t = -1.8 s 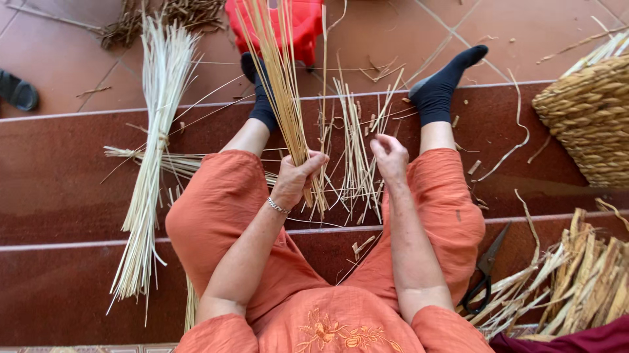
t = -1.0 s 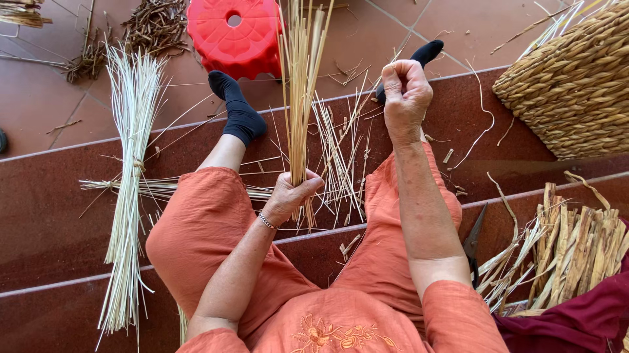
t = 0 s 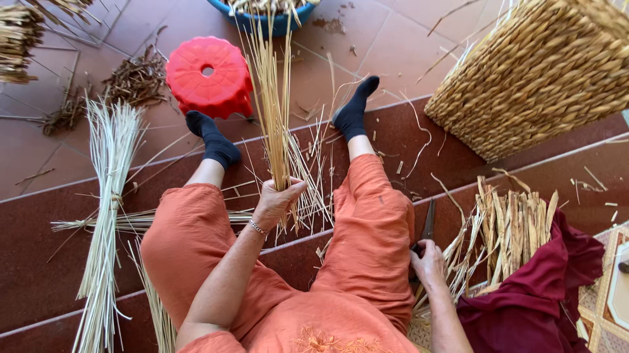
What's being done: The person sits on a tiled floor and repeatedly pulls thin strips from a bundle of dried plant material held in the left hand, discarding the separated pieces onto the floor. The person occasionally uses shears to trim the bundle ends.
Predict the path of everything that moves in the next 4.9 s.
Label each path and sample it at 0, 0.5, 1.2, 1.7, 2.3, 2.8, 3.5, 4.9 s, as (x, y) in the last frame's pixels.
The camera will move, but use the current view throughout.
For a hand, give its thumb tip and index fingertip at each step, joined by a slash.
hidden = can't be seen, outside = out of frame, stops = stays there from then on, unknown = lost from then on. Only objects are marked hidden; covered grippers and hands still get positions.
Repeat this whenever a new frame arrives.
bundle of tan plant strips: (273, 127) (279, 122) (292, 127) (290, 128) (292, 129) (288, 131) (288, 132) (245, 149)
black-handled shears: (425, 243) (426, 245) (406, 190) (393, 172) (392, 169) (391, 172) (389, 169) (430, 248)
left hand: (302, 185)/(303, 187) (305, 179)/(305, 182) (312, 191)/(313, 192) (311, 190)/(312, 192) (311, 193)/(311, 196) (309, 192)/(311, 194) (310, 194)/(310, 197) (274, 170)/(282, 175)
right hand: (410, 250)/(421, 243) (420, 251)/(438, 246) (394, 198)/(405, 161) (380, 195)/(405, 152) (377, 195)/(400, 151) (377, 193)/(403, 153) (378, 194)/(397, 156) (427, 264)/(443, 249)

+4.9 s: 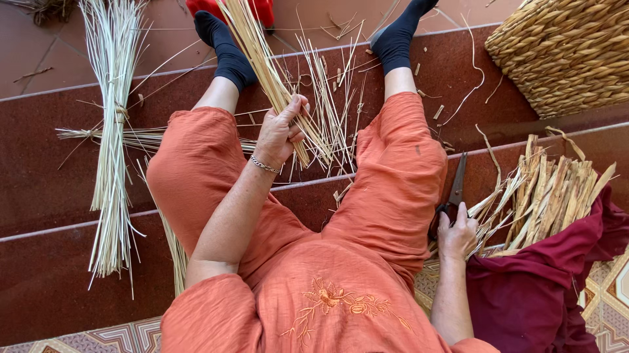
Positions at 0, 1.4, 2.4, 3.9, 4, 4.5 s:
bundle of tan plant strips: (263, 67) (254, 69) (222, 75) (268, 65) (266, 64) (257, 70)
left hand: (296, 97)/(304, 104) (296, 106)/(313, 114) (264, 109)/(276, 111) (303, 114)/(303, 112) (301, 113)/(302, 113) (294, 110)/(296, 108)
right hand: (441, 216)/(463, 204) (343, 127)/(309, 120) (324, 131)/(328, 133) (305, 135)/(308, 134) (306, 135)/(308, 135) (317, 121)/(316, 122)

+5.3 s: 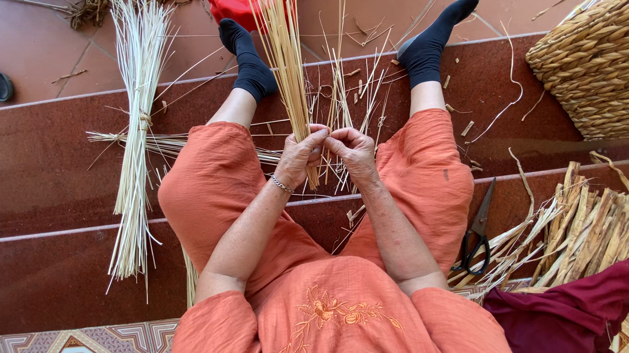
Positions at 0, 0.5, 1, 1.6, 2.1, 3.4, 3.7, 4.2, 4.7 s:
bundle of tan plant strips: (291, 86) (266, 88) (260, 94) (259, 88) (270, 81) (259, 91) (259, 88) (256, 85) (262, 93)
left hand: (322, 133)/(325, 131) (296, 121)/(305, 128) (291, 122)/(300, 128) (292, 119)/(300, 125) (303, 115)/(313, 117) (290, 120)/(298, 125) (290, 118)/(299, 123) (290, 119)/(298, 124) (293, 126)/(301, 130)
right hand: (329, 140)/(329, 137) (370, 114)/(365, 119) (340, 148)/(344, 149) (341, 143)/(344, 140) (334, 141)/(334, 138) (348, 145)/(348, 148) (347, 131)/(347, 131) (343, 137)/(342, 134) (357, 136)/(357, 140)

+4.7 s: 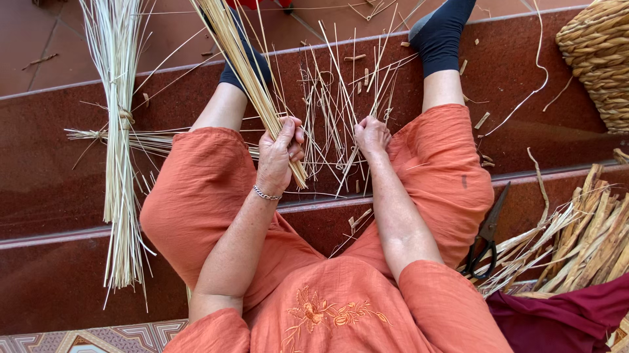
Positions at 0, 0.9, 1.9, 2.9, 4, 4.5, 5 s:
bundle of tan plant strips: (252, 83) (246, 78) (257, 64) (262, 60) (246, 78) (246, 74) (253, 68)
left hand: (289, 120)/(297, 124) (286, 118)/(294, 122) (295, 109)/(302, 113) (301, 103)/(303, 109) (280, 111)/(293, 114) (281, 110)/(294, 113) (286, 106)/(297, 110)
right hand: (359, 121)/(359, 126) (356, 116)/(357, 120) (351, 113)/(353, 101) (351, 123)/(352, 116) (340, 141)/(348, 142) (343, 140)/(346, 141) (354, 146)/(351, 141)

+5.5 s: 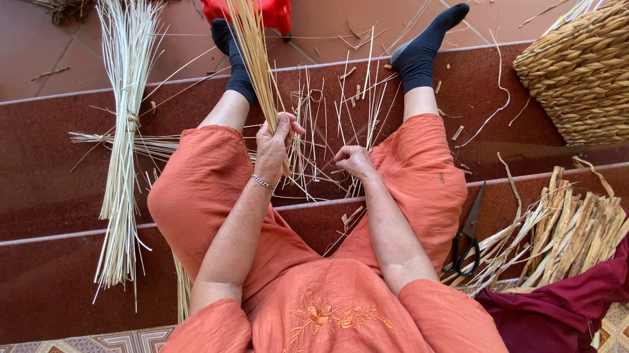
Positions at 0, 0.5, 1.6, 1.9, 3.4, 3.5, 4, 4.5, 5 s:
bundle of tan plant strips: (260, 80) (235, 73) (317, 90) (282, 97) (293, 92) (302, 96) (328, 97) (321, 102) (299, 95)
left hand: (285, 115)/(293, 119) (276, 109)/(287, 116) (320, 139)/(327, 147) (304, 131)/(314, 139) (313, 134)/(315, 138) (320, 139)/(320, 143) (331, 155)/(330, 154) (330, 151)/(331, 152) (315, 142)/(318, 142)
right hand: (333, 162)/(332, 157) (342, 136)/(345, 122) (352, 65)/(347, 59) (366, 83)/(359, 83) (355, 129)/(357, 131) (358, 128)/(360, 129) (353, 132)/(354, 133) (358, 131)/(358, 130) (366, 128)/(363, 123)

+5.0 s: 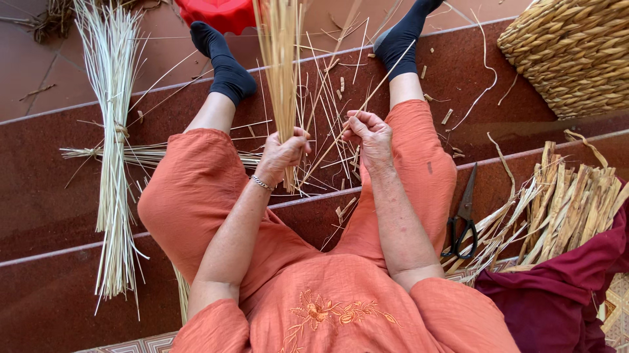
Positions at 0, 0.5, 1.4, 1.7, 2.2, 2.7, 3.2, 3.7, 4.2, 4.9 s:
bundle of tan plant strips: (283, 90) (297, 97) (265, 87) (228, 93) (238, 99) (276, 99) (273, 99) (229, 94) (228, 95) (169, 111)
left hand: (304, 137)/(307, 136) (313, 144)/(314, 145) (288, 130)/(293, 137) (262, 122)/(271, 123) (267, 127)/(276, 128) (296, 136)/(299, 141) (287, 131)/(293, 140) (262, 126)/(272, 133) (261, 120)/(269, 119) (212, 118)/(218, 113)
right hand: (353, 118)/(350, 114) (352, 119)/(351, 111) (362, 106)/(355, 104) (345, 126)/(345, 126) (341, 137)/(343, 136) (335, 121)/(337, 117) (352, 109)/(351, 108) (344, 139)/(346, 141) (346, 136)/(345, 128) (283, 169)/(261, 153)

